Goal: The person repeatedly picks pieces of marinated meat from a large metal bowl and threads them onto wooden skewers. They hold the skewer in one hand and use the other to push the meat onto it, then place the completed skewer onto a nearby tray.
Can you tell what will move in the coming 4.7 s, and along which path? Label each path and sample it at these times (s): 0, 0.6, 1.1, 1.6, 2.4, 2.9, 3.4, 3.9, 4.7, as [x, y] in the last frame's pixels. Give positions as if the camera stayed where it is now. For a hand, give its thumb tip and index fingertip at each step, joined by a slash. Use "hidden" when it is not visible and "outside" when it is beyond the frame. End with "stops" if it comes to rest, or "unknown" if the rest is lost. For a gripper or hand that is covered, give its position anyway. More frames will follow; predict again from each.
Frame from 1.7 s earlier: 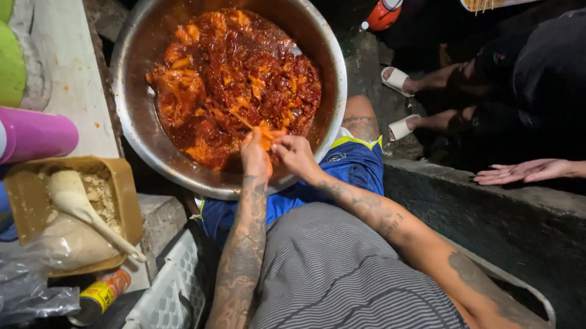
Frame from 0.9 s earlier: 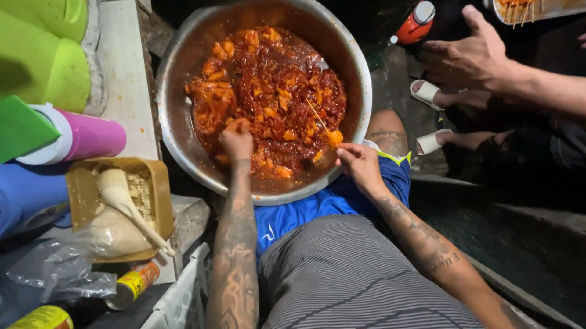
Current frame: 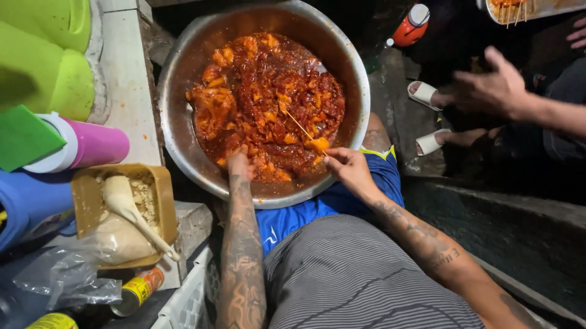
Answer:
wooden skewer with orange meat chunk: [310, 137] [329, 121] [337, 112] [331, 119] [289, 156] [286, 161] [289, 161] [295, 164] [296, 161]
small red marinated meat piece: [244, 151] [255, 153] [256, 148] [252, 148] [253, 134] [261, 137] [269, 139] [266, 143] [267, 144]
left hand: [246, 146]/[247, 145] [248, 144]/[251, 146] [249, 145]/[250, 147] [244, 144]/[244, 144] [242, 132]/[247, 126] [253, 133]/[252, 131] [258, 135]/[258, 135] [258, 134]/[258, 133] [261, 134]/[260, 130]
right hand: [325, 158]/[324, 151] [354, 121]/[350, 116] [425, 24]/[427, 7] [356, 127]/[356, 125] [315, 173]/[313, 172] [311, 181]/[304, 175] [307, 182]/[303, 174] [317, 179]/[311, 174] [315, 176]/[312, 170]

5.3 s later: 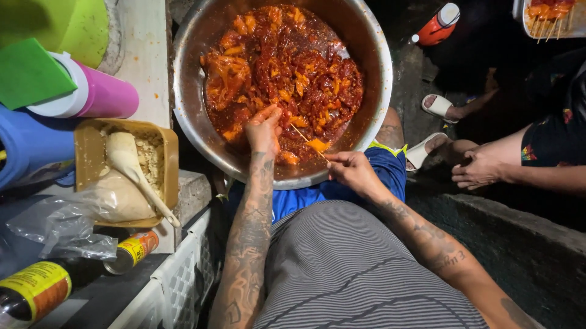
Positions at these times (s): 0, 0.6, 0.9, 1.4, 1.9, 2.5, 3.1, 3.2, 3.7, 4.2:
wooden skewer with orange meat chunk: [311, 143] [309, 150] [310, 148] [307, 129] [307, 134] [308, 139] [307, 136] [307, 132] [308, 134] [300, 131]
small red marinated meat piece: [279, 119] [283, 121] [285, 119] [302, 125] [303, 129] [306, 133] [307, 134] [306, 130] [306, 133] [299, 132]
left hand: [279, 111]/[274, 106] [284, 113]/[280, 109] [291, 115]/[287, 109] [308, 121]/[305, 114] [317, 131]/[314, 124] [298, 118]/[308, 116] [307, 126]/[313, 122] [310, 129]/[313, 120] [323, 140]/[314, 129] [319, 142]/[312, 132]
right hand: [328, 164]/[324, 156] [322, 174]/[318, 164] [324, 171]/[319, 162] [322, 155]/[319, 148] [320, 158]/[318, 150] [322, 157]/[320, 157] [317, 149]/[323, 161] [317, 149]/[323, 161] [319, 150]/[326, 161] [315, 157]/[312, 157]

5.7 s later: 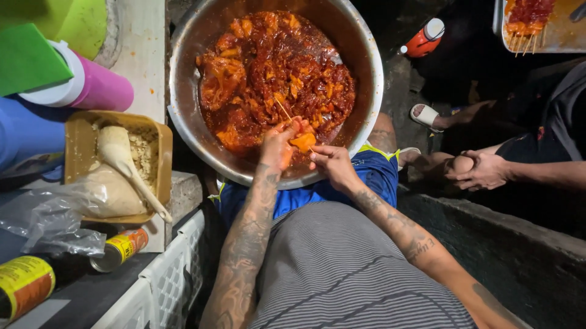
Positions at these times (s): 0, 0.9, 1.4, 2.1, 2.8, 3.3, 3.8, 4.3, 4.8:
wooden skewer with orange meat chunk: [298, 131] [295, 138] [296, 138] [299, 138] [339, 118] stops
small red marinated meat piece: [298, 127] [294, 134] [292, 136] [297, 135] [339, 116] stops
left hand: [297, 121]/[297, 118] [292, 123]/[295, 125] [287, 114]/[296, 124] [305, 136]/[301, 125] [264, 60]/[262, 59] [263, 125]/[263, 120] [272, 97]/[267, 99] [255, 150]/[253, 147] [255, 143]/[257, 141]
right hand: [309, 156]/[308, 147] [306, 160]/[306, 152] [304, 161]/[305, 153] [309, 158]/[309, 150] [348, 145]/[349, 137] stops

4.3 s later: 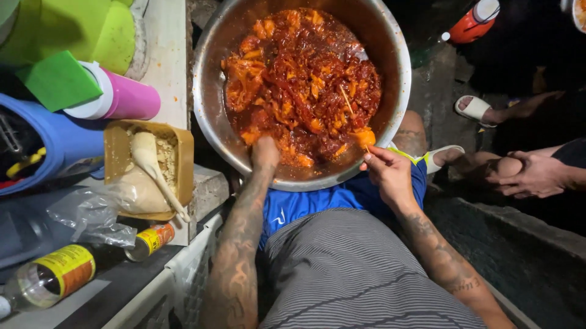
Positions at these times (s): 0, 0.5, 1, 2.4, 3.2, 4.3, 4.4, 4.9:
wooden skewer with orange meat chunk: [359, 126] [357, 128] [339, 131] [331, 154] stops
small red marinated meat piece: [358, 124] [356, 126] [341, 132] [330, 153] stops
red marinated meat strip: hidden [267, 138] [294, 126] [316, 128] [322, 130] [313, 129] stops
left hand: [275, 153]/[274, 150] [275, 147]/[277, 145] [299, 121]/[294, 115] [310, 122]/[309, 120] [314, 123]/[311, 123] [303, 117]/[299, 122] [305, 119]/[301, 121] [311, 122]/[302, 123]
right hand: [366, 155]/[368, 145] [365, 156]/[365, 147] [353, 159]/[353, 151] [344, 174]/[342, 170] [338, 167]/[337, 161] [347, 170]/[344, 164] stops

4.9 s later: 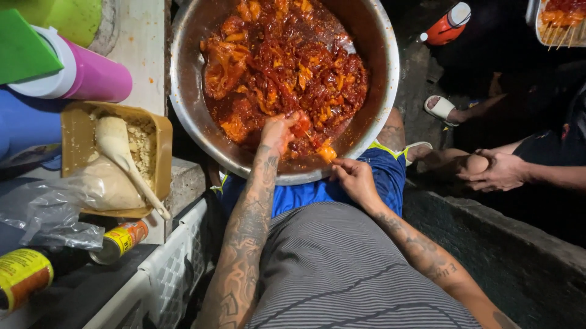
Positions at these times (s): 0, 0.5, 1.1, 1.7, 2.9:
left hand: [298, 113]/[287, 113] [288, 110]/[280, 105] [292, 116]/[289, 115] [296, 112]/[291, 114] [299, 109]/[299, 105]

